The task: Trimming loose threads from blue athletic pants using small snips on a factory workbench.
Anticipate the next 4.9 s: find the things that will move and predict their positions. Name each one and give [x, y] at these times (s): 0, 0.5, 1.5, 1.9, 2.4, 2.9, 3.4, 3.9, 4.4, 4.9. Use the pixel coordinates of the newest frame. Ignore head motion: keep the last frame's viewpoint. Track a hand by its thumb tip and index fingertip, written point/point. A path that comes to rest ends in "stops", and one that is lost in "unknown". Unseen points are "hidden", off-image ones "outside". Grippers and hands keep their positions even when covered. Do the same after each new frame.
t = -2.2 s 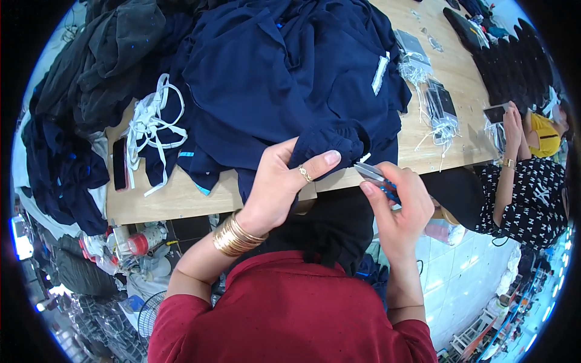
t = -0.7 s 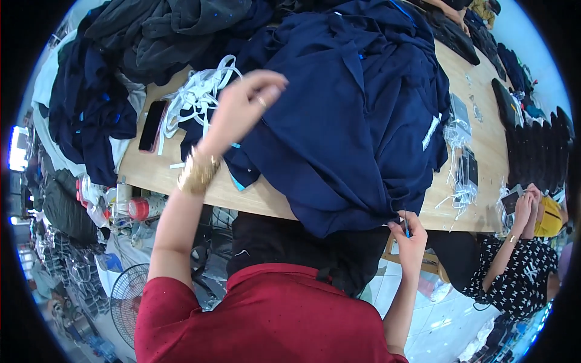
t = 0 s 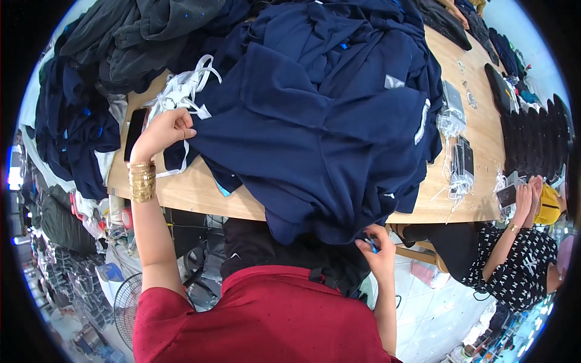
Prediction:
navy blue athletic pants: [313, 154] [324, 152] [308, 166] [313, 169] [311, 168] [310, 165] [308, 165] [308, 166] [304, 162] [319, 165]
blue-handled thread snips: [371, 244] [373, 247] [395, 241] [399, 241] [371, 174] [351, 146] [349, 146] [350, 147] [346, 143] [406, 232]
left hand: [192, 128]/[187, 122] [364, 163]/[385, 143] [291, 97]/[294, 89] [305, 148]/[313, 127] [322, 131]/[321, 125] [325, 122]/[322, 120] [325, 127]/[322, 123] [328, 127]/[325, 123] [327, 124]/[325, 122] [299, 108]/[297, 98]
right hand: [360, 242]/[368, 227] [360, 240]/[362, 236] [385, 229]/[386, 232] [393, 227]/[396, 227] [360, 173]/[372, 164] [344, 146]/[358, 145] [344, 148]/[357, 148] [344, 147]/[357, 148] [340, 143]/[355, 144] [400, 225]/[402, 241]

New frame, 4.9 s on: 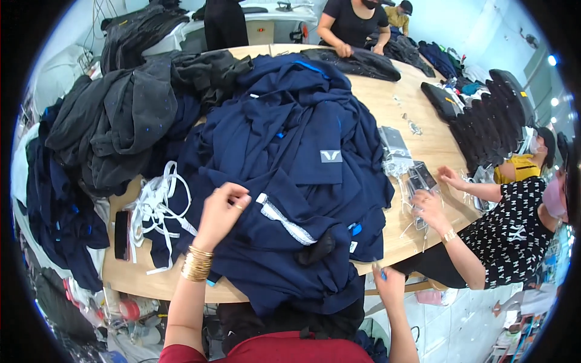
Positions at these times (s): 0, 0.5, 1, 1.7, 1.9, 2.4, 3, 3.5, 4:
navy blue athletic pants: [277, 243] [272, 242] [243, 171] [266, 220] [273, 229] [274, 230] [271, 251] [271, 247] [298, 246]
blue-handled thread snips: [381, 272] [370, 275] [455, 114] [396, 239] [390, 251] [385, 239] [391, 263] [394, 255] [398, 249]
left hand: [247, 200]/[243, 191] [268, 180]/[266, 176] [119, 75]/[120, 65] [181, 251]/[181, 239] [189, 259]/[191, 247] [191, 253]/[197, 250] [187, 258]/[185, 247] [174, 241]/[173, 246] [235, 225]/[234, 213]
right hand: [373, 268]/[381, 281] [362, 279]/[361, 286] [449, 121]/[445, 109] [382, 240]/[382, 238] [381, 249]/[380, 246] [371, 237]/[374, 241] [376, 265]/[377, 260] [376, 254]/[376, 254] [387, 257]/[396, 245]

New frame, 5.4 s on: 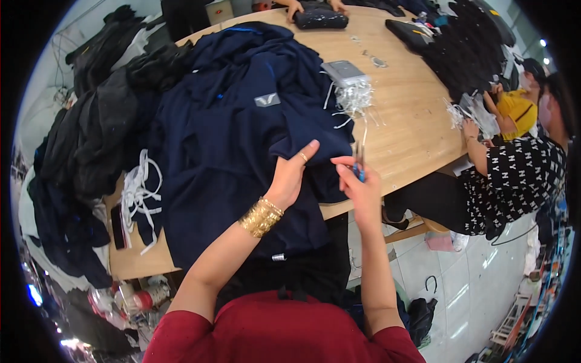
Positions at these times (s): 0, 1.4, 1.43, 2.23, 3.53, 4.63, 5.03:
navy blue athletic pants: [254, 186] [225, 206] [224, 206] [226, 205] [235, 212] [237, 196] [248, 195]
blue-handled thread snips: [359, 165] [298, 199] [298, 200] [306, 221] [321, 190] [288, 221] [303, 180]
left hand: [315, 144]/[315, 133] [253, 217]/[242, 202] [258, 220]/[251, 206] [261, 220]/[264, 216] [219, 214]/[222, 213] [261, 211]/[260, 207] [271, 238]/[276, 211]
right hand: [341, 166]/[337, 161] [270, 214]/[274, 216] [269, 214]/[274, 215] [286, 227]/[299, 212] [300, 190]/[300, 189] [279, 224]/[279, 199] [276, 183]/[278, 171]

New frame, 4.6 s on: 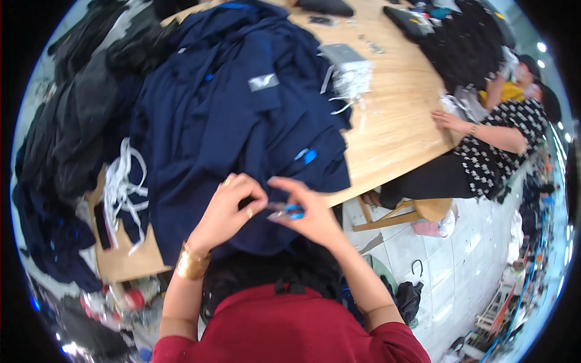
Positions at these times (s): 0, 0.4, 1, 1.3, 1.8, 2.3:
navy blue athletic pants: [231, 186] [249, 187] [220, 191] [228, 189] [224, 211] [199, 181]
blue-handled thread snips: [287, 211] [309, 170] [342, 153] [349, 151] [347, 135] [345, 146]
left hand: [260, 203]/[260, 199] [274, 233]/[276, 201] [134, 204]/[159, 181] [222, 207]/[213, 184] [221, 159]/[217, 158] [197, 120]/[182, 113]
right hand: [279, 216]/[279, 190] [287, 176]/[288, 162] [342, 164]/[353, 147] [348, 161]/[359, 146] [353, 150]/[364, 133] [297, 228]/[292, 217]

